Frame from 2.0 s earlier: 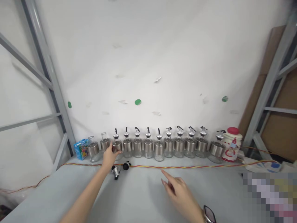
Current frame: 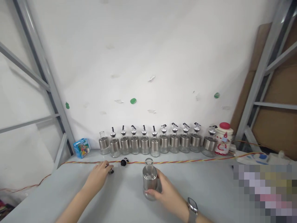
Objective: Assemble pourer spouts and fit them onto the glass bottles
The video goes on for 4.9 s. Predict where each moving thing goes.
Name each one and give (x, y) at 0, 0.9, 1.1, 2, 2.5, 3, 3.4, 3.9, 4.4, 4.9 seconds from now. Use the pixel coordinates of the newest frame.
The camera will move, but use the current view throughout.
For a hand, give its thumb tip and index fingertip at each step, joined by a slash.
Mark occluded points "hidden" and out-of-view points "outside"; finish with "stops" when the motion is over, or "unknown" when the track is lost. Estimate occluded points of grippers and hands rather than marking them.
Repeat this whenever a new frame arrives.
glass bottle with steel sleeve: (150, 181) (150, 181) (150, 180) (149, 182) (153, 191) (154, 191) (153, 190) (153, 187) (154, 184) (150, 177)
chrome pourer spout: (110, 169) (150, 155) (151, 154) (147, 157) (152, 164) (153, 165) (152, 165) (153, 163) (152, 161) (149, 158)
left hand: (105, 172)/(114, 168) (149, 156)/(151, 155) (151, 156)/(154, 156) (150, 171)/(147, 157) (153, 174)/(152, 162) (149, 170)/(152, 164) (148, 170)/(153, 165) (152, 169)/(153, 164) (151, 166)/(153, 160) (153, 182)/(146, 157)
right hand: (150, 192)/(150, 169) (149, 193)/(149, 169) (149, 192)/(149, 170) (149, 193)/(150, 165) (148, 180)/(151, 162) (154, 173)/(151, 163) (151, 174)/(152, 160) (153, 172)/(152, 159) (154, 168)/(152, 160) (154, 178)/(156, 156)

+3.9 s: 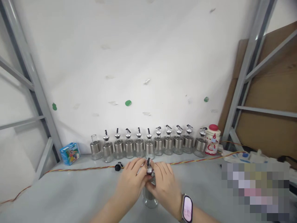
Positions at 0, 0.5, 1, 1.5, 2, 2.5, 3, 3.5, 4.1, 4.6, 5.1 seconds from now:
glass bottle with steel sleeve: (150, 193) (151, 190) (146, 183) (96, 159) (85, 152) stops
glass bottle with steel sleeve: (96, 149) (96, 149) (96, 149) (96, 149) (96, 149) (98, 146) (96, 144) (137, 180) (153, 184) (150, 188) (151, 190)
chrome pourer spout: (149, 167) (149, 166) (145, 163) (90, 145) (82, 139) stops
chrome pourer spout: (119, 166) (119, 166) (119, 166) (119, 166) (119, 166) (119, 166) (119, 166) (119, 166) (119, 166) (128, 158) (150, 162)
left hand: (148, 174)/(149, 168) (147, 171)/(149, 164) (149, 187)/(141, 161) (106, 160)/(94, 152) (93, 153)/(85, 149) (100, 143)/(95, 137) (98, 140)/(94, 136) (132, 164)/(129, 156) (122, 169)/(123, 159) (127, 156)/(129, 151) (150, 163)/(150, 157)
right hand: (150, 176)/(148, 163) (150, 173)/(148, 164) (151, 183)/(152, 160) (165, 163)/(165, 155) (161, 169)/(161, 160) (158, 173)/(157, 164) (158, 173)/(158, 163) (148, 199)/(146, 172) (148, 199)/(148, 177) (146, 206)/(146, 181) (144, 207)/(145, 180)

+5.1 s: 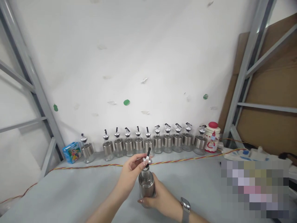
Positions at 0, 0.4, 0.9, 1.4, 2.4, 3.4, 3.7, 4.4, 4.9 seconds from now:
glass bottle with steel sleeve: (88, 152) (88, 152) (88, 152) (88, 152) (88, 152) (85, 151) (82, 150) (128, 170) (128, 170)
glass bottle with steel sleeve: (147, 186) (146, 186) (144, 194) (143, 194) (116, 164) (98, 150) stops
chrome pourer spout: (84, 138) (84, 138) (84, 138) (84, 138) (84, 138) (81, 138) (79, 138) (151, 182) (151, 182)
chrome pourer spout: (147, 160) (144, 163) (143, 166) (143, 168) (113, 150) (95, 136) stops
left hand: (146, 161)/(147, 155) (146, 166)/(147, 160) (142, 178)/(144, 162) (138, 173)/(143, 166) (120, 169)/(115, 159) (90, 149)/(80, 146) (88, 149)/(77, 147) (135, 181)/(142, 177) (133, 175)/(142, 168)
right hand: (142, 202)/(143, 177) (142, 202)/(143, 172) (142, 182)/(143, 160) (144, 176)/(144, 167) (152, 182)/(152, 162) (147, 192)/(144, 171) (147, 195)/(142, 174) (147, 191)/(148, 190) (150, 188)/(148, 179)

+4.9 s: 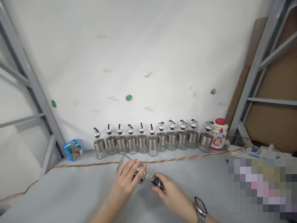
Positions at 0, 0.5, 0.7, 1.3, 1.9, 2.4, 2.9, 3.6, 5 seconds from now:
glass bottle with steel sleeve: (132, 170) (130, 168) (130, 168) (113, 160) (87, 149) stops
chrome pourer spout: (158, 183) (156, 182) (156, 185) (161, 181) (156, 183) (155, 177) (156, 182) (151, 177) (140, 165)
tiny black spout cap: hidden hidden hidden hidden hidden hidden hidden (157, 173) (164, 161)
black spout lever: hidden hidden hidden hidden hidden hidden hidden (152, 170) (142, 158)
black rubber spout stopper: hidden hidden hidden (157, 178) (154, 181) (154, 177) (151, 179) (146, 180) (137, 171)
left hand: (138, 174)/(147, 167) (132, 171)/(144, 166) (135, 175)/(145, 170) (116, 160)/(122, 152) (93, 146)/(87, 144) (89, 148)/(84, 145) (155, 186)/(155, 170) (150, 182)/(149, 167) (141, 171)/(140, 163)
right hand: (155, 187)/(152, 178) (155, 187)/(151, 176) (151, 190)/(152, 187) (160, 182)/(155, 173) (156, 188)/(152, 174) (155, 176)/(153, 163) (159, 162)/(150, 159) (157, 166)/(156, 176) (165, 160)/(166, 167)

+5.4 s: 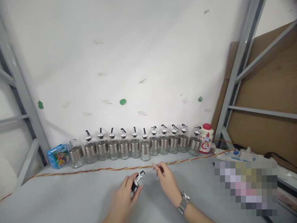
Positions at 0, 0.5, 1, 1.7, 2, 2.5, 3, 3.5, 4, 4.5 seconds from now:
chrome pourer spout: (137, 180) (137, 182) (138, 182) (137, 180) (142, 183) (141, 186) (137, 191) (139, 191) (139, 190) (133, 185)
tiny black spout cap: (155, 167) (155, 170) (154, 171) (146, 173) stops
black spout lever: (142, 173) (141, 177) (141, 177) (141, 176) (145, 178) (143, 182) (141, 185) (142, 184) (143, 185) (145, 187)
left hand: (139, 185)/(138, 175) (138, 185)/(135, 173) (138, 185)/(136, 174) (138, 184)/(137, 172) (137, 188)/(139, 172) (138, 187)/(143, 185) (138, 179)/(139, 196) (140, 178)/(141, 194) (140, 177)/(141, 193) (131, 173)/(132, 187)
right hand: (155, 165)/(155, 172) (155, 170)/(154, 171) (155, 171)/(152, 171) (154, 167)/(152, 168) (148, 173)/(146, 180) (143, 194)/(143, 188) (145, 186)/(142, 200) (147, 175)/(142, 197) (142, 179)/(140, 200) (144, 178)/(153, 196)

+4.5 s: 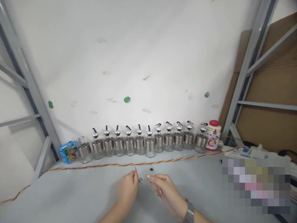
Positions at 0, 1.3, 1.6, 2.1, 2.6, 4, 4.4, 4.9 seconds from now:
chrome pourer spout: (140, 180) (151, 181) (149, 180) (150, 175) (151, 172) (141, 163) (137, 169) (135, 171)
black spout lever: (151, 181) (158, 169) (158, 169) (158, 169) (158, 169) (158, 169) (158, 169) hidden
black rubber spout stopper: hidden (147, 180) (146, 180) (147, 175) hidden (143, 172) stops
left hand: (137, 169)/(139, 182) (149, 183)/(146, 181) (147, 179)/(147, 184) (145, 170)/(148, 178) unknown
right hand: (150, 173)/(160, 190) (150, 174)/(156, 188) (149, 172)/(153, 185) (152, 169)/(152, 183) (155, 174)/(153, 180) (161, 164)/(157, 169) (160, 165)/(155, 169) (156, 169)/(154, 176)

